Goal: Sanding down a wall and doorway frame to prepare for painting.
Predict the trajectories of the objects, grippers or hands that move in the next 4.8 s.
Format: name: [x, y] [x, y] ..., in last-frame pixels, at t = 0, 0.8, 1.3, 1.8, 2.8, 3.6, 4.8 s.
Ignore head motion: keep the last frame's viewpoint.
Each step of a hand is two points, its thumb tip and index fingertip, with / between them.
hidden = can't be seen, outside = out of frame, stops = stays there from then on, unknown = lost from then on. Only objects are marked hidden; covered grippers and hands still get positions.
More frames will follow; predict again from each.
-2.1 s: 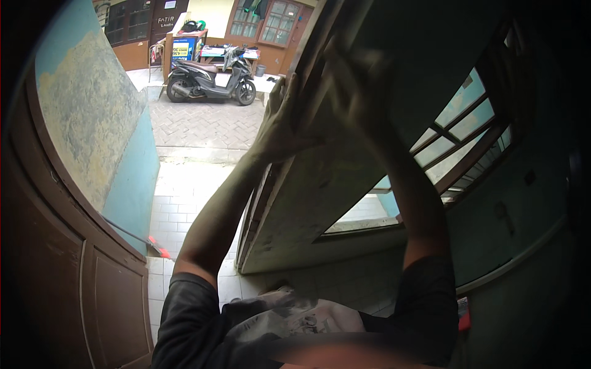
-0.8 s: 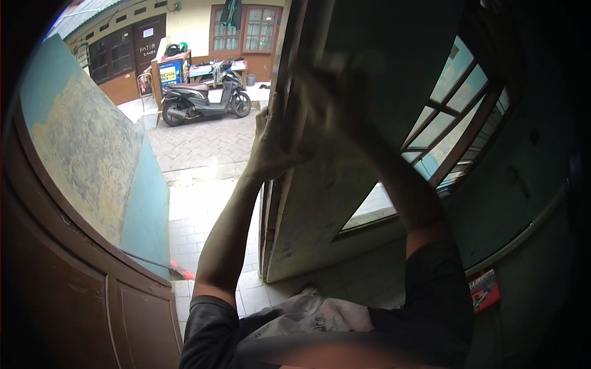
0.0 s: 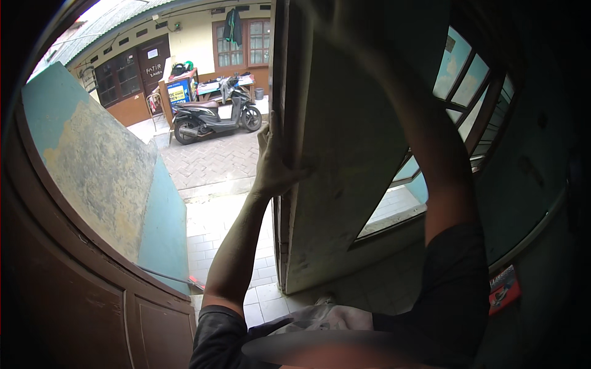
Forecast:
dark sanding block: [331, 5] [315, 166] [319, 173] [317, 156] [383, 157] [354, 190] [332, 201]
left hand: [313, 170]/[278, 113] [301, 195]/[264, 128] [294, 197]/[263, 134] [288, 203]/[262, 144] [274, 199]/[249, 148] [278, 187]/[249, 136] [294, 239]/[298, 212]
right hand: [303, 2]/outside [297, 175]/[300, 167] [301, 185]/[304, 171] [312, 160]/[318, 142] [367, 152]/[372, 152] [342, 182]/[340, 178] [317, 207]/[325, 194]

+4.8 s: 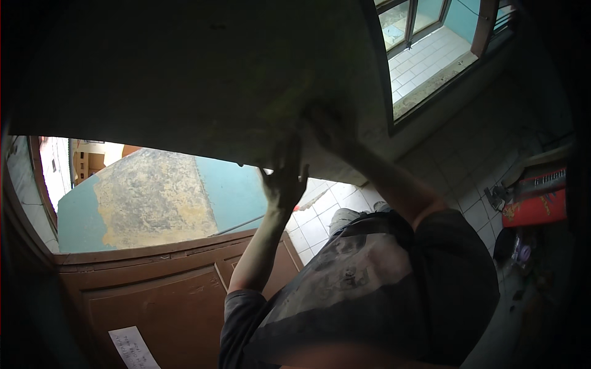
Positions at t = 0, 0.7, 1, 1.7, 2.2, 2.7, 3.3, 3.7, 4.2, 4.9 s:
dark sanding block: [323, 111] [281, 113] [288, 139] [365, 115] [338, 133] [307, 142] [331, 85] [344, 71] [375, 120] [363, 99]
left hand: [307, 166]/[293, 140] [212, 117]/[171, 102] [181, 121]/[145, 116] [224, 130]/[178, 126] [235, 137]/[193, 125] [237, 143]/[202, 132] [244, 141]/[219, 126] [245, 143]/[223, 128] [249, 146]/[226, 130] [245, 146]/[230, 134]
right hand: [310, 125]/[307, 110] [261, 126]/[255, 110] [274, 146]/[268, 135] [362, 112]/[372, 101] [329, 134]/[337, 125] [295, 146]/[300, 134] [321, 102]/[326, 91] [326, 83]/[339, 70] [380, 110]/[384, 110] [363, 101]/[371, 93]

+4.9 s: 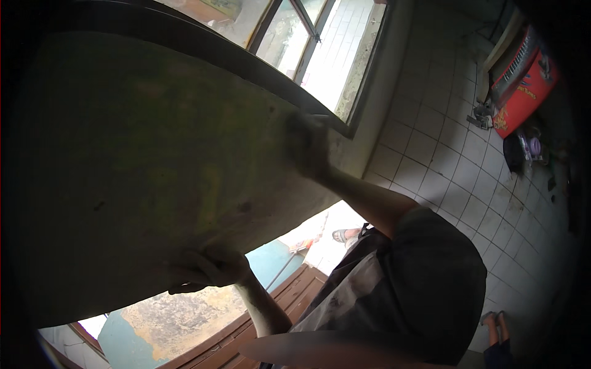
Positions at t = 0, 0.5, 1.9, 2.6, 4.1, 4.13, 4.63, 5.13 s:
dark sanding block: [301, 127] [331, 121] [287, 107] [315, 117] [222, 132] [196, 120] [168, 213] [208, 242]
left hand: [215, 243]/[194, 243] [215, 239]/[187, 245] [199, 237]/[178, 234] [184, 236]/[158, 234] [186, 229]/[167, 227] [187, 229]/[167, 227] [191, 237]/[163, 230] [180, 277]/[146, 235]
right hand: [302, 129]/[305, 116] [319, 126]/[318, 123] [272, 114]/[269, 100] [305, 108]/[311, 99] [217, 102]/[212, 75] [187, 104]/[179, 71] [150, 207]/[122, 184] [182, 215]/[164, 195]

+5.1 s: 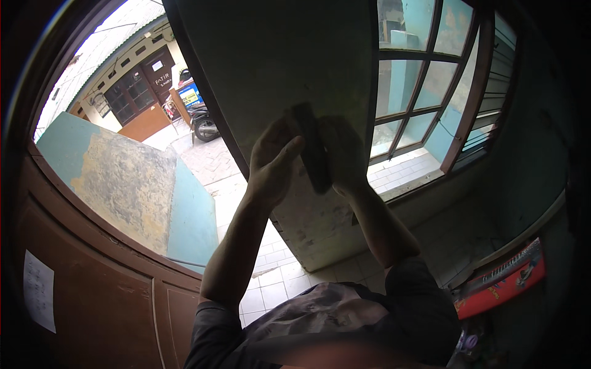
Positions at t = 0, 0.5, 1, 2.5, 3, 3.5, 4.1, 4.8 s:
dark sanding block: [311, 148] [263, 129] outside [292, 60] [303, 108] [258, 73] [267, 100] hidden
left hand: [297, 137]/[298, 114] [248, 126]/[242, 101] [234, 11]/outside [291, 76]/[301, 61] [296, 109]/[305, 94] [257, 99]/[262, 79] [282, 117]/[285, 101] [267, 111]/[263, 87]
right hand: [318, 129]/[315, 118] [301, 185]/[301, 145] [324, 1]/outside outside outside [316, 29]/outside [317, 22]/outside [321, 47]/[314, 18]

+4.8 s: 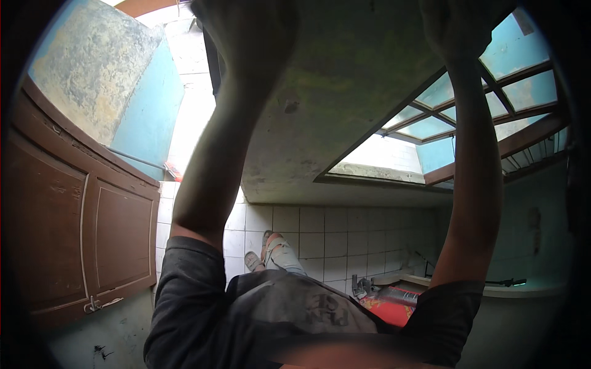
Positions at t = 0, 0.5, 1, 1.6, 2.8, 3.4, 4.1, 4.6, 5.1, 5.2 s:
dark sanding block: hidden hidden [304, 42] [332, 68] hidden outside hidden hidden outside hidden
left hand: [293, 11]/outside [301, 67]/[309, 50] [302, 75]/[309, 55] [339, 91]/[353, 75] unknown

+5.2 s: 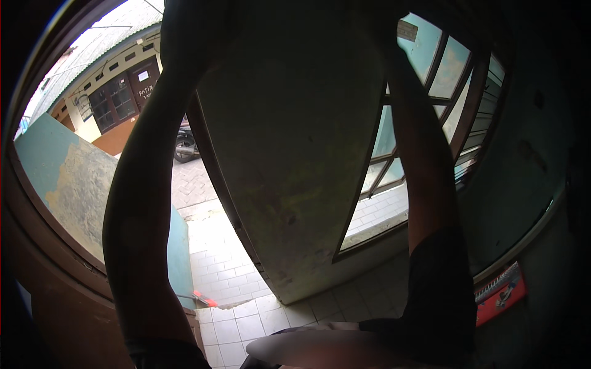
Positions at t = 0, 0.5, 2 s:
dark sanding block: [323, 45] outside [352, 4]
right hand: [333, 7]/outside outside [342, 14]/[357, 1]

